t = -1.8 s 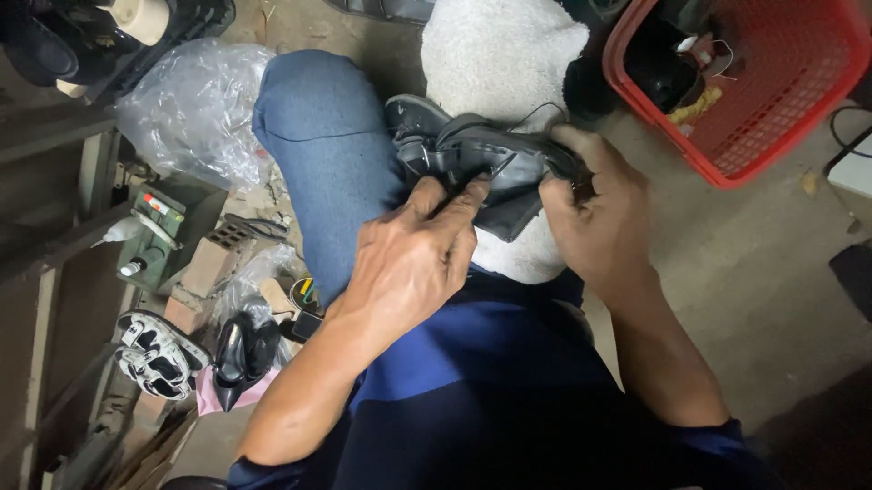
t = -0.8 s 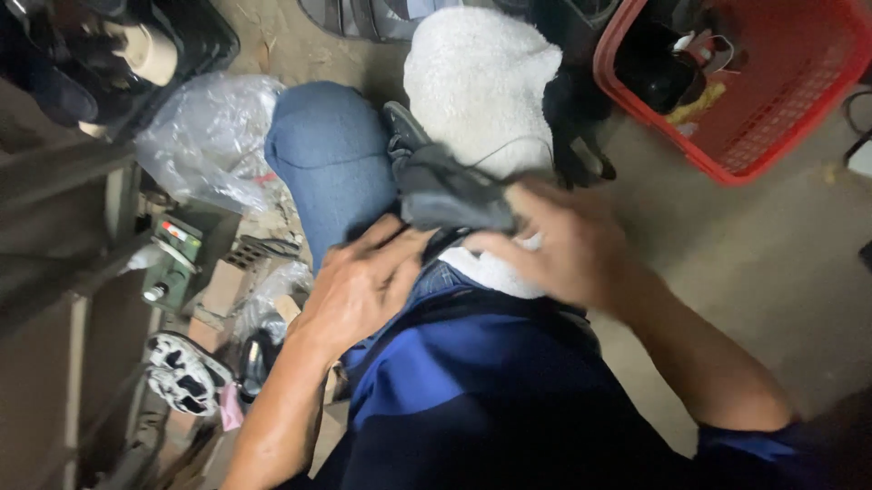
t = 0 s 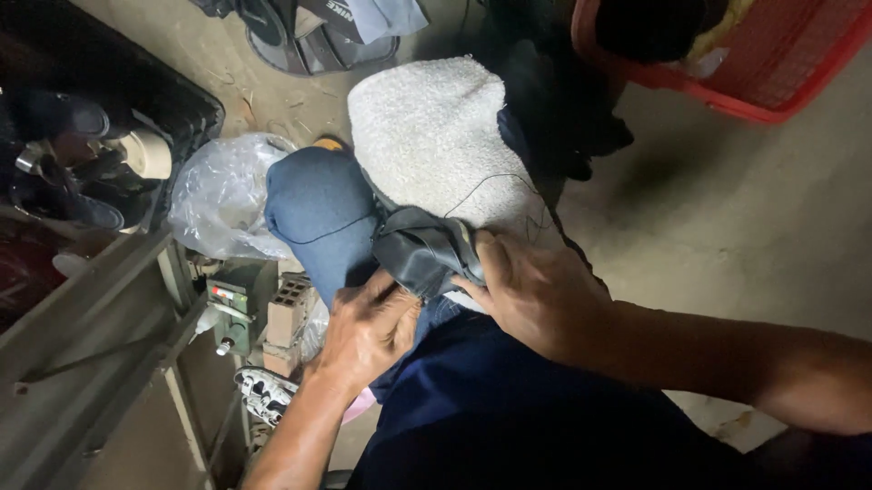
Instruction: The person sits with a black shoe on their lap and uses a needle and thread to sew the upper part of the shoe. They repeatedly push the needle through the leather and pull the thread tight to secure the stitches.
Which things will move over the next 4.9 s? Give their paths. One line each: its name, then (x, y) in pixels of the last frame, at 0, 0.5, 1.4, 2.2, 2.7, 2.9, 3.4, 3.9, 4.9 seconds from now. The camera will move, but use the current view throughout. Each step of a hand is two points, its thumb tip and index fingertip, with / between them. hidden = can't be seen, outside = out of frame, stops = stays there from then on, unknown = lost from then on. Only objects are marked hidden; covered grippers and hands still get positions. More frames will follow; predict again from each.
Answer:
black leather shoe: (425, 250) (425, 248) (362, 289) (388, 289) (387, 291) (386, 291) (399, 279) (405, 250) (370, 296)
left hand: (408, 294)/(427, 291) (418, 278)/(427, 294) (358, 304)/(343, 332) (392, 290)/(383, 313) (385, 292)/(376, 320) (387, 287)/(371, 316) (395, 318)/(406, 300) (401, 283)/(417, 260) (367, 329)/(380, 311)
right hand: (456, 281)/(476, 239) (453, 281)/(472, 239) (437, 343)/(429, 340) (421, 332)/(428, 285) (425, 333)/(434, 294) (424, 335)/(436, 296) (435, 314)/(448, 279) (436, 282)/(457, 265) (422, 290)/(416, 274)

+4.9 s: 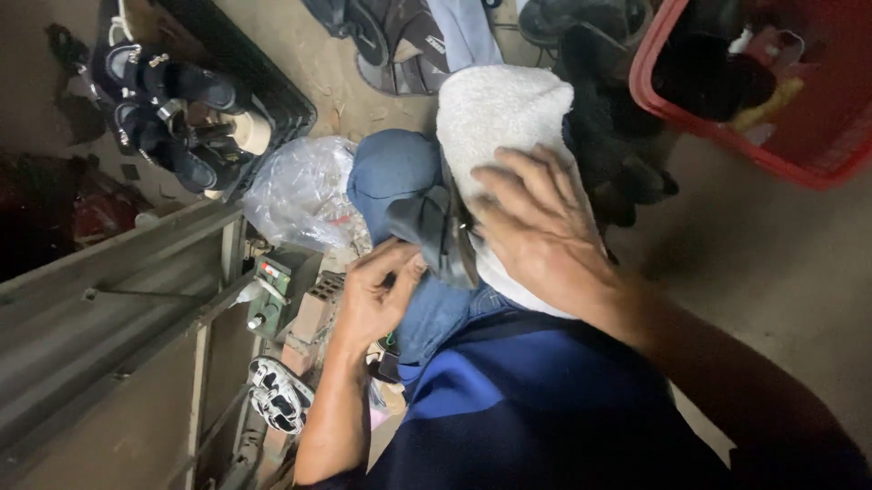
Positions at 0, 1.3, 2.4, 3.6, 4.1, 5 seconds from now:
black leather shoe: (433, 231) (436, 238) (404, 239) (482, 207) (483, 210) (498, 207)
metal sewing needle: (465, 227) (477, 228) hidden (448, 258) (472, 254) (494, 208)
left hand: (423, 262)/(435, 253) (438, 252)/(446, 242) (376, 279)/(363, 301) (452, 261)/(450, 241) (464, 253)/(471, 250) (480, 239)/(487, 238)
right hand: (483, 225)/(481, 206) (501, 254)/(476, 250) (458, 256)/(437, 250) (559, 231)/(571, 177) (552, 234)/(566, 174) (567, 221)/(576, 166)

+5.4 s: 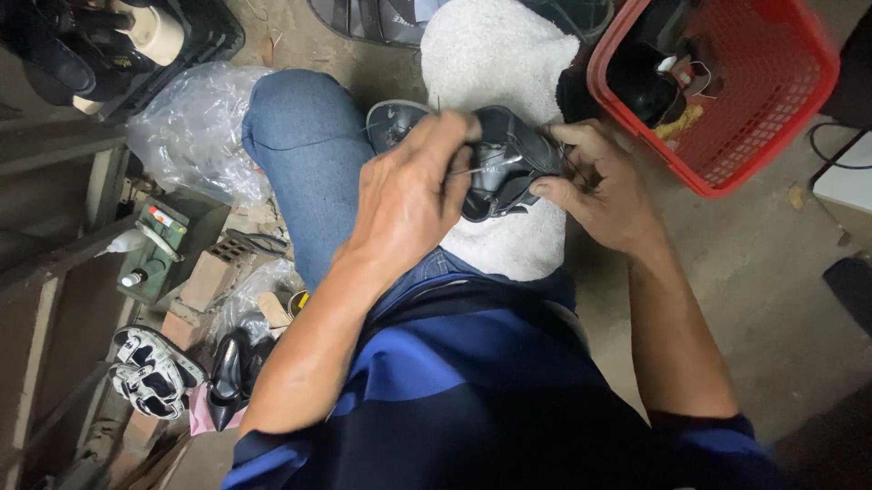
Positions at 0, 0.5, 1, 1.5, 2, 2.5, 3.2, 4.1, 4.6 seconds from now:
black leather shoe: (484, 154) (486, 154) (474, 158) (407, 149) (375, 140) (375, 140) (436, 117) (461, 113) (466, 113)
metal sewing needle: (477, 170) (502, 175) (348, 234) (84, 337) hidden hidden (499, 215) (481, 139) (484, 140)
black thread: hidden hidden hidden (338, 209) (494, 140) (520, 83) stops
left hand: (467, 161)/(468, 151) (472, 144)/(472, 149) (418, 228)/(416, 232) (141, 320)/(196, 331) (149, 229)/(167, 236) (380, 199)/(392, 160) (467, 206)/(509, 154) (445, 190)/(463, 151) (453, 188)/(473, 149)
right hand: (540, 182)/(554, 129) (538, 179)/(551, 129) (537, 182)/(555, 142) (448, 197)/(486, 170) (720, 95)/(721, 144) (486, 171)/(489, 158) (543, 149)/(555, 143) (549, 151)/(559, 150) (553, 152)/(554, 148)

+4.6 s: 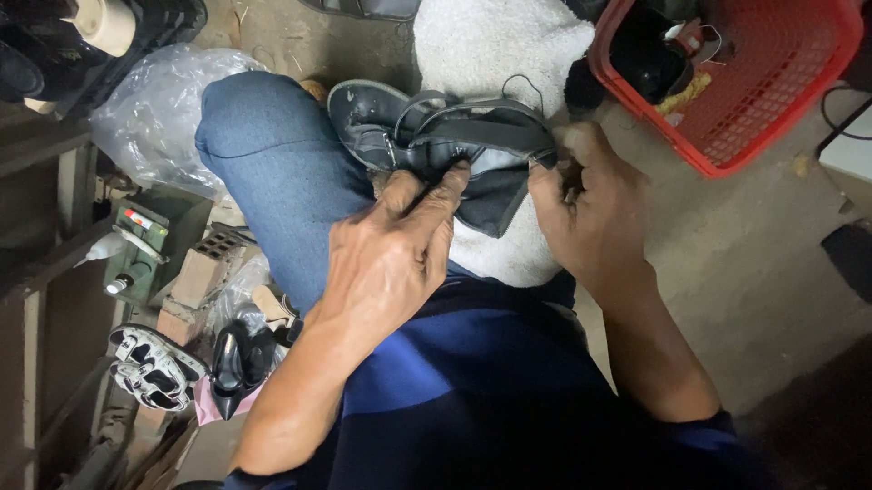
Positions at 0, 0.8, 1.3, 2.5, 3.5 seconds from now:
left hand: (443, 210)/(463, 169) (446, 213)/(462, 167) (443, 214)/(464, 168) (394, 197)/(414, 199) (401, 184)/(398, 196)
right hand: (552, 164)/(553, 159) (555, 165)/(555, 159) (551, 163)/(557, 161) (454, 206)/(501, 185) (451, 210)/(481, 154)

